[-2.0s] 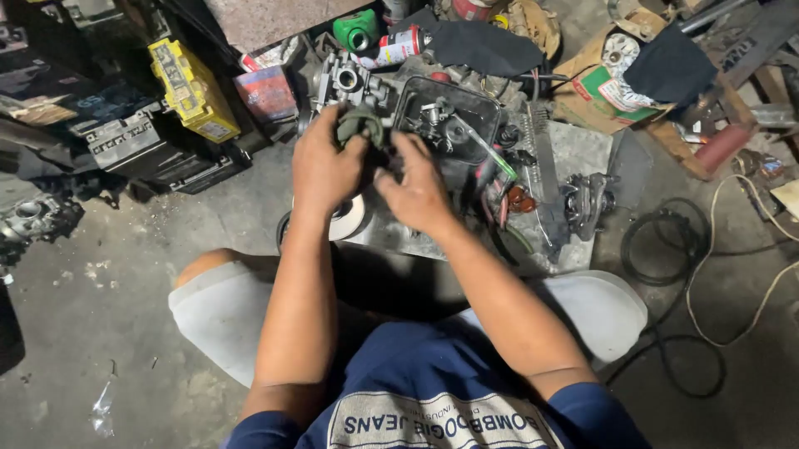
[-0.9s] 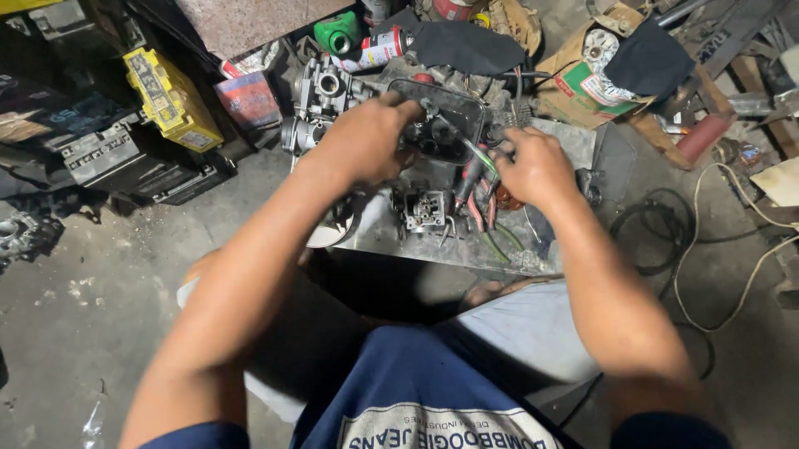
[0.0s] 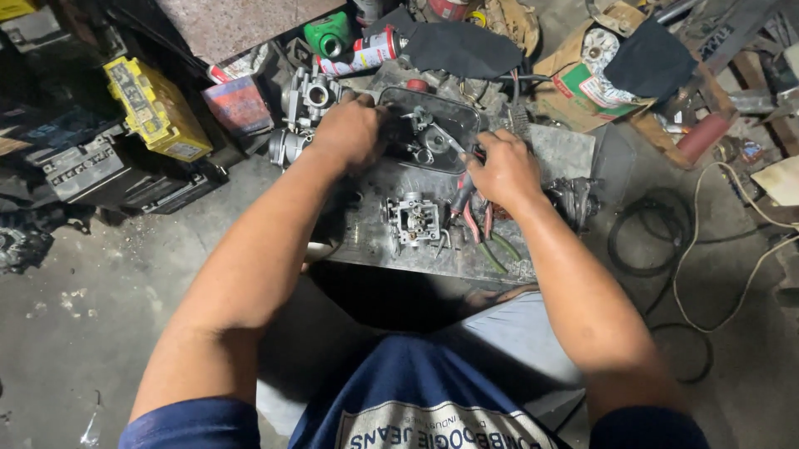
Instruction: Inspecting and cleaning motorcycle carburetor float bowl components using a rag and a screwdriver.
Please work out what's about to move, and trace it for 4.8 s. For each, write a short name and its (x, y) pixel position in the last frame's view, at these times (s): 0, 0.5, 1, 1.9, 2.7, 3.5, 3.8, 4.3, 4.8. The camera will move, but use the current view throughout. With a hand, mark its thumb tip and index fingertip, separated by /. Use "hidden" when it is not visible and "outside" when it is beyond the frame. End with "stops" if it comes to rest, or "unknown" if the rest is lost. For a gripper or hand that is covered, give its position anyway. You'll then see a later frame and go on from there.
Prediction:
green cloth rag: hidden hidden hidden (295, 206) (295, 206) (295, 206) (295, 206) (362, 216) (411, 178)
orange-brown carburetor float: (500, 207) (500, 207) (500, 207) (501, 193) (494, 182) (460, 172) (371, 161) (368, 155) (365, 141)
left hand: (371, 149)/(376, 121) (374, 161)/(380, 120) (378, 164)/(385, 126) (435, 195)/(442, 160) (475, 200)/(477, 166) (441, 182)/(444, 174) (355, 167)/(360, 166) (357, 165)/(356, 171) (357, 158)/(356, 155)
right hand: (471, 163)/(480, 142) (511, 160)/(511, 146) (515, 208)/(512, 201) (515, 198)/(514, 192) (502, 181)/(501, 185) (460, 175)/(465, 174) (407, 186)/(407, 177) (348, 219)/(363, 191) (437, 145)/(426, 151)

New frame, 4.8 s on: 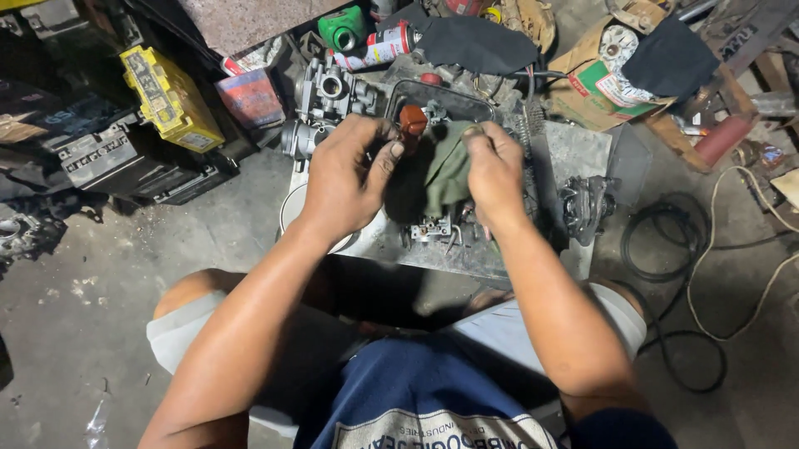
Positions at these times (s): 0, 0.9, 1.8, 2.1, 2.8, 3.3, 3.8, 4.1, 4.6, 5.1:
green cloth rag: (447, 166) (472, 142) (604, 219) (591, 234) (520, 230) (519, 238) (512, 215) (505, 224) (503, 206) (500, 199)
orange-brown carburetor float: (411, 123) (426, 134) (487, 163) (522, 193) (523, 214) (523, 226) hidden hidden hidden hidden
left hand: (398, 142)/(396, 139) (410, 163)/(405, 152) (456, 186)/(458, 172) (493, 214)/(494, 202) (504, 237)/(499, 237) (505, 242)/(505, 239) (492, 231)/(505, 224) (493, 232)/(504, 223) (491, 225)/(491, 220) (490, 231)/(490, 228)
right hand: (471, 134)/(459, 140) (527, 112)/(514, 109) (719, 216)/(716, 240) (673, 236)/(662, 230) (529, 216)/(538, 198) (538, 207)/(529, 207) (513, 219)/(516, 198) (519, 218)/(518, 212) (507, 215)/(510, 197) (506, 211)/(501, 210)

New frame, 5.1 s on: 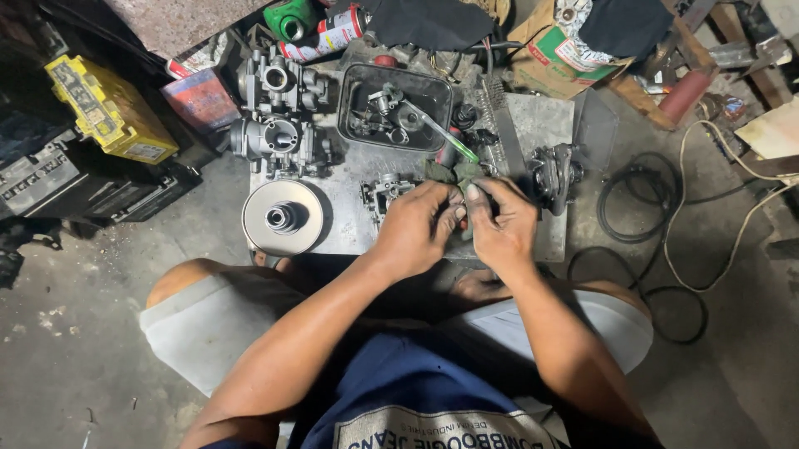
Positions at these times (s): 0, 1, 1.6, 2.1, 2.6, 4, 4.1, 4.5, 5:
green cloth rag: (459, 178) (463, 204) (471, 214) (473, 202) (466, 181) (467, 161) (460, 162) (463, 161) (466, 186)
orange-brown carburetor float: hidden (458, 209) (456, 209) (465, 200) (470, 198) (466, 170) (468, 172) (470, 173) (449, 162)
left hand: (457, 212)/(457, 208) (446, 204)/(444, 213) (446, 193)/(452, 202) (446, 187)/(454, 194) (453, 187)/(458, 196) (460, 198)/(455, 195) (460, 200)/(457, 197) (465, 201)/(460, 195) (441, 186)/(438, 186)
right hand: (471, 189)/(466, 189) (485, 192)/(470, 199) (476, 203)/(472, 187) (504, 186)/(492, 183) (501, 179)/(495, 176) (482, 180)/(480, 163) (468, 187)/(473, 166) (491, 178)/(484, 159) (513, 172)/(509, 151)

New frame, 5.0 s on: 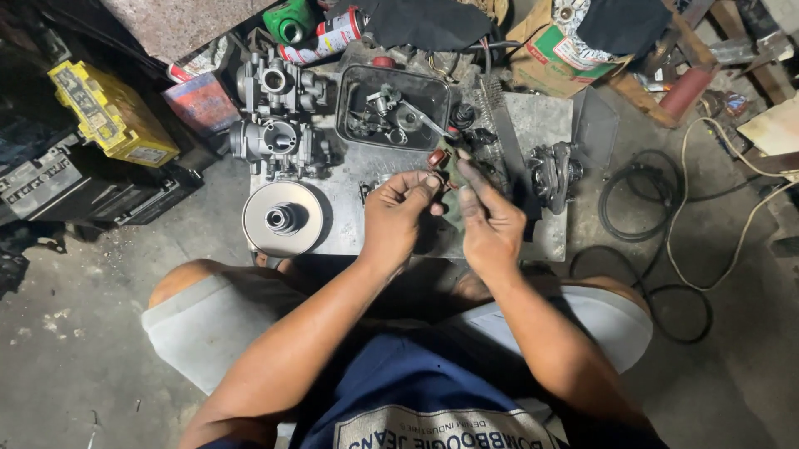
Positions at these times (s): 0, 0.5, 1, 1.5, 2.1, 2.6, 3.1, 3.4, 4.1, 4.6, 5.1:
green cloth rag: (457, 190) (463, 197) (462, 201) (463, 225) (444, 242) (450, 240) (447, 238) (453, 232) (448, 177) (447, 179) (453, 189)
orange-brown carburetor float: (439, 166) (447, 172) (448, 169) (460, 182) (458, 212) (452, 211) (460, 207) (461, 192) (441, 177) (453, 194) (465, 191)
left hand: (432, 190)/(429, 190) (428, 186)/(430, 188) (434, 183)/(438, 181) (436, 185)/(442, 183) (441, 192)/(452, 190) (433, 190)/(444, 186) (444, 201)/(447, 188) (445, 199)/(445, 187) (428, 185)/(434, 194) (448, 204)/(449, 213) (458, 221)/(451, 187)
right hand: (503, 174)/(497, 154) (490, 176)/(490, 164) (479, 178)/(472, 162) (480, 194)/(477, 174) (448, 211)/(457, 204) (444, 217)/(452, 196) (449, 203)/(457, 192) (474, 181)/(473, 179) (460, 186)/(459, 174) (474, 181)/(475, 180) (484, 168)/(481, 173)

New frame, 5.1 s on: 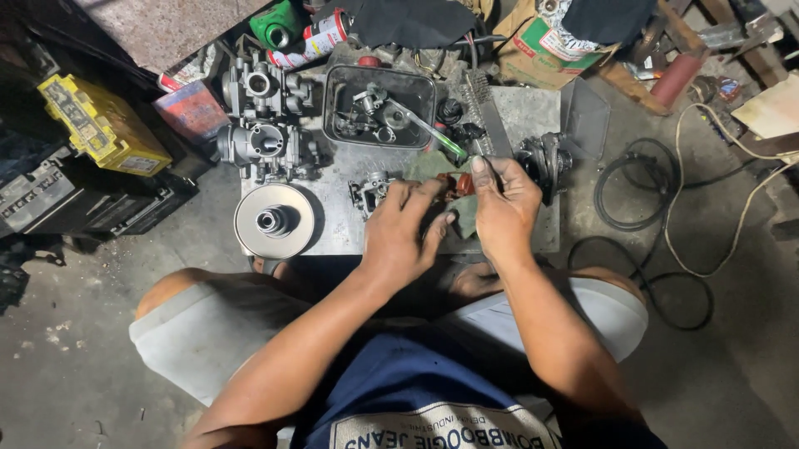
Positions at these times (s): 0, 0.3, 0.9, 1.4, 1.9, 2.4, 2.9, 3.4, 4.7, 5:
green cloth rag: (444, 185) (444, 184) (444, 181) (438, 175) (458, 185) (444, 180) (454, 190) (444, 186) (505, 217) (507, 213)
orange-brown carburetor float: (456, 186) (455, 190) (441, 183) (439, 189) (443, 197) (441, 204) (433, 191) (437, 197) (392, 163) (384, 153)
left hand: (449, 216)/(442, 182) (447, 213)/(447, 197) (445, 211)/(439, 201) (442, 216)/(438, 206) (433, 205)/(432, 202) (429, 202)/(433, 205) (419, 190)/(424, 202) (424, 193)/(428, 208) (385, 168)/(387, 171) (386, 175)/(380, 170)
right hand: (474, 163)/(472, 167) (470, 165)/(468, 171) (463, 171)/(450, 169) (447, 184)/(447, 171) (488, 159)/(482, 156) (441, 186)/(448, 176) (470, 167)/(476, 156) (454, 178)/(456, 163) (528, 194)/(532, 185) (516, 205)/(523, 192)

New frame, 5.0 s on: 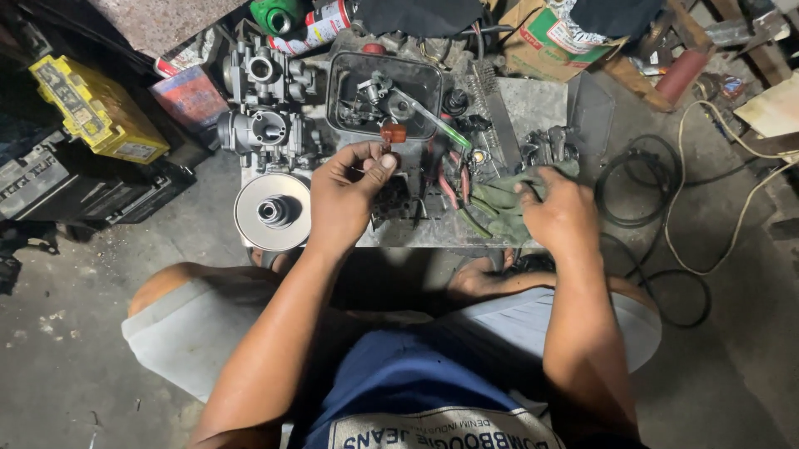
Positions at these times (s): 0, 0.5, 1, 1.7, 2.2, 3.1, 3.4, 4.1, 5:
green cloth rag: (514, 202) (521, 193) (527, 189) (531, 183) (533, 179) (550, 182) stops
orange-brown carburetor float: (392, 137) (393, 180) (396, 183) (401, 187) (401, 185) hidden hidden hidden hidden
left hand: (393, 160)/(387, 154) (379, 207)/(383, 192) (384, 200)/(387, 197) (389, 205)/(390, 203) (392, 211)/(392, 200) (414, 200)/(400, 186) (415, 203)/(400, 191) stops
right hand: (525, 193)/(532, 180) (510, 204)/(525, 181) (509, 205)/(520, 181) (505, 205)/(515, 179) (506, 203)/(514, 178) (461, 185)/(472, 169) (459, 179)/(467, 164) (506, 159)/(511, 155) (481, 193)/(495, 169)

